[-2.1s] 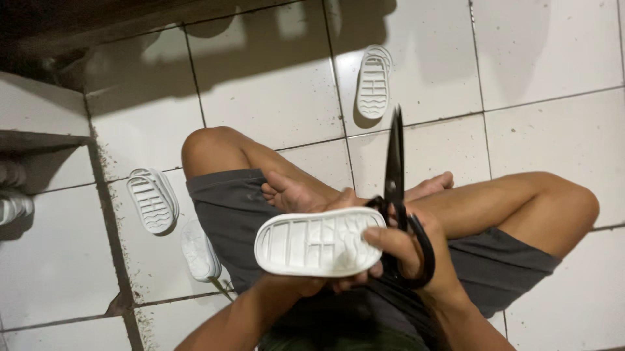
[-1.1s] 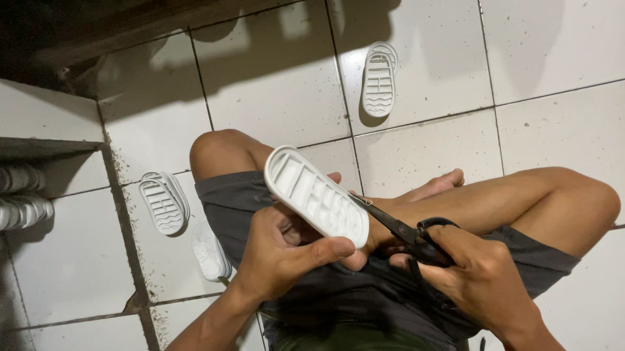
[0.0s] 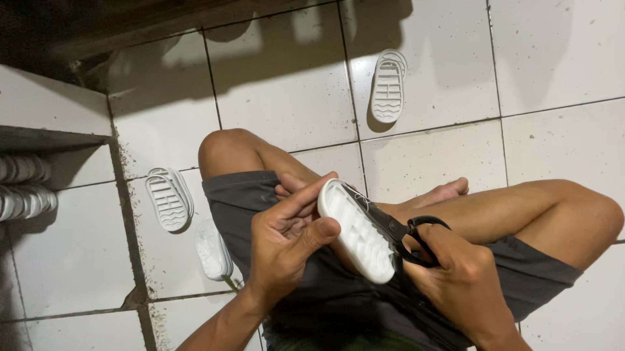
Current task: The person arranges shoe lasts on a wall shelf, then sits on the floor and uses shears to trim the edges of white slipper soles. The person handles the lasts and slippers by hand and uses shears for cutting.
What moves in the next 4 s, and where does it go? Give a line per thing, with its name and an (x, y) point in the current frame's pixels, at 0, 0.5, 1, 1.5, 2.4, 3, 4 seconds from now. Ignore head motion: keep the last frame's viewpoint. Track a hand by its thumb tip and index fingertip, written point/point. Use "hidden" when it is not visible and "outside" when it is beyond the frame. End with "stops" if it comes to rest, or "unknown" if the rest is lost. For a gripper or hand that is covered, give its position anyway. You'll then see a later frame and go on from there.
black metal shears: (396, 230) (400, 230) (400, 227) (406, 231) (404, 237) (408, 245) (386, 219)
white slipper sole: (356, 231) (362, 246) (364, 253) (353, 280) (281, 223) (299, 214) (312, 222)
left hand: (329, 224)/(329, 178) (327, 229)/(338, 187) (324, 229)/(342, 192) (325, 217)/(354, 228) (343, 241)/(327, 193) (353, 253)/(337, 204) (329, 243)/(342, 208)
right hand: (405, 251)/(418, 236) (413, 255)/(424, 233) (410, 245)/(423, 229) (424, 251)/(433, 235) (392, 279)/(405, 236) (412, 274)/(435, 255) (378, 250)/(382, 234)

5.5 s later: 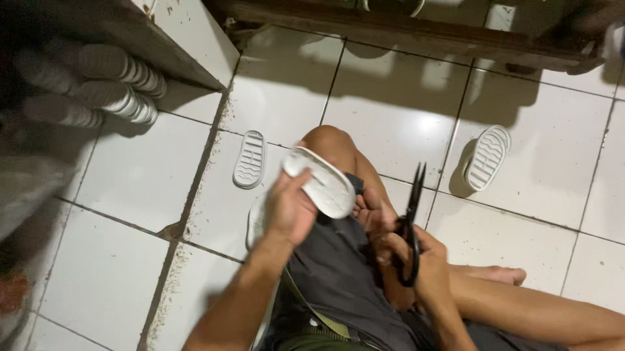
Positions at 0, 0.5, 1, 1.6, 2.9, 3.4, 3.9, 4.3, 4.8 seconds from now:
black metal shears: (409, 222) (415, 259) (446, 281) (451, 272) (485, 254) (465, 289) (467, 300) (453, 288) (438, 292)
white slipper sole: (318, 181) (377, 204) (455, 227) (465, 269) (414, 266) (426, 216) (450, 223) (454, 252) (427, 268)
left hand: (305, 169)/(307, 145) (339, 185)/(351, 155) (396, 205)/(407, 170) (412, 234)/(421, 206) (443, 280)/(450, 273) (427, 261)/(421, 209) (430, 279)/(427, 222) (424, 307)/(432, 272) (381, 322)/(441, 275)
right hand: (390, 234)/(389, 229) (403, 274)/(405, 265) (427, 303)/(450, 287) (449, 298)/(471, 281) (455, 274)/(445, 265) (443, 317)/(470, 291) (453, 320)/(481, 308) (446, 310)/(468, 304) (427, 320)/(439, 296)

